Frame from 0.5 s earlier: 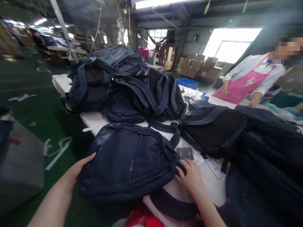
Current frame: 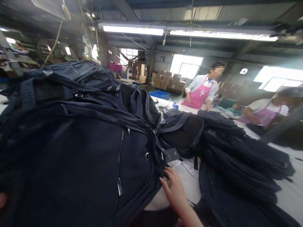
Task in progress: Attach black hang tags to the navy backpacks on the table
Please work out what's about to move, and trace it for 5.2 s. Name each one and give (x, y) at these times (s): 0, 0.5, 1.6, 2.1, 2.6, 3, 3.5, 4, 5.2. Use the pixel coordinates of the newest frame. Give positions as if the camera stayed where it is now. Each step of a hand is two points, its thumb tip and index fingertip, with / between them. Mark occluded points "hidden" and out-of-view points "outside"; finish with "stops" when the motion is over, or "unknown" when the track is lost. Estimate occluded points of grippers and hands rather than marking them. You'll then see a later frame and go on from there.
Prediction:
navy backpack: (85, 164) (161, 133) (187, 156) (199, 166) (195, 173) (203, 177) (205, 160) (196, 167) (193, 173)
right hand: (161, 179)/(162, 172) (191, 178)/(181, 161) (224, 188)/(212, 185) (247, 203)/(241, 203) (242, 204)/(229, 198) (245, 207)/(232, 199) (248, 207)/(240, 208) (248, 208)/(233, 206) (218, 181)/(217, 178)

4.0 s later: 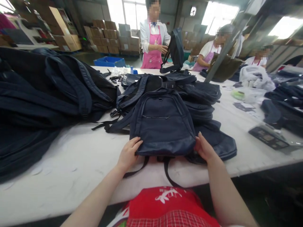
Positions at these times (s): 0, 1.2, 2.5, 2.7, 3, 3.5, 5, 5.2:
navy backpack: (162, 124) (162, 130) (200, 65) (207, 52) (200, 92) (205, 93) hidden (206, 98)
navy backpack: (219, 140) (219, 140) (219, 140) (219, 140) (219, 140) (219, 140) hidden (151, 121)
left hand: (136, 151)/(143, 142) (136, 142)/(130, 135) (127, 138)/(133, 137) (130, 139)/(135, 139) (132, 139)/(136, 139) (135, 139)/(137, 140) (120, 135)/(131, 133) (113, 133)/(118, 130)
right hand: (198, 132)/(190, 136) (178, 126)/(179, 124) unknown

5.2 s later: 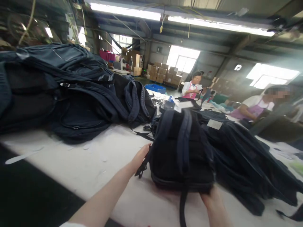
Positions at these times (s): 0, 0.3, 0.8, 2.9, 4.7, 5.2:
navy backpack: (181, 150) (173, 152) (129, 164) (259, 151) (277, 164) (283, 172)
left hand: (149, 146)/(150, 144) (147, 151)/(142, 144) (141, 133)/(140, 127) (176, 172)/(180, 163) unknown
right hand: (212, 172)/(196, 166) (191, 181)/(182, 173) (172, 201)/(167, 200) (285, 153)/(283, 154) (278, 186)/(283, 176) (206, 139)/(212, 131)

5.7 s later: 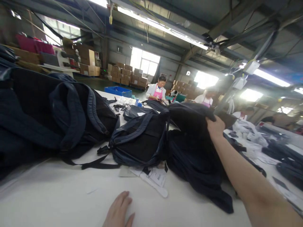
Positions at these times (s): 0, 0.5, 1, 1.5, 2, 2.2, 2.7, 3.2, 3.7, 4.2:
navy backpack: (190, 119) (146, 150) (152, 146) (147, 141) (144, 142) (142, 150) (136, 165) stops
black hang tag set with string: (133, 172) (133, 172) (133, 172) (153, 175) (146, 176) (144, 182) outside outside outside outside
left hand: (128, 213)/(131, 202) (137, 215)/(136, 201) (154, 208)/(155, 194) (149, 160)/(150, 164) (136, 162)/(135, 163) (130, 173)/(130, 171) outside outside unknown
right hand: (207, 118)/(209, 117) (167, 181)/(156, 168) (169, 160)/(186, 146) (157, 181)/(159, 173) unknown

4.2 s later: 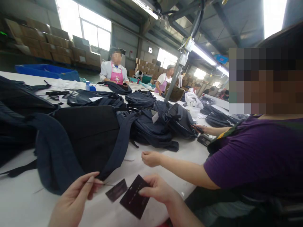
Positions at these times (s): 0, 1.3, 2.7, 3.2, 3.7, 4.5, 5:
black hang tag set with string: (135, 197) outside (105, 211) outside outside outside outside
right hand: (140, 196)/(134, 194) (121, 201)/(119, 199) (123, 194)/(123, 183) (102, 211)/(102, 190) (125, 173)/(122, 179) (105, 184)/(105, 184) (117, 172)/(114, 167)

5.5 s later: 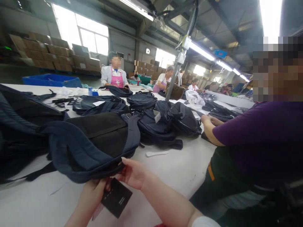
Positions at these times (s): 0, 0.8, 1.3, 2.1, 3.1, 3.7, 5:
navy backpack: (95, 144) (91, 143) (90, 144) (80, 152) (86, 146) (91, 148) (96, 149)
black hang tag set with string: (116, 197) (110, 210) (104, 216) (98, 216) (98, 208) (113, 207) (128, 192)
left hand: (110, 172)/(105, 189) (111, 178)/(102, 198) (107, 182)/(98, 201) (100, 179)/(108, 183) (107, 175)/(109, 188) (118, 185)/(120, 175) (118, 183)/(117, 182)
right hand: (121, 159)/(117, 164) (115, 172)/(106, 174) (109, 173)/(112, 173) (121, 162)/(121, 171) (121, 168)/(113, 163) outside/(121, 208) (121, 189)/(119, 191)

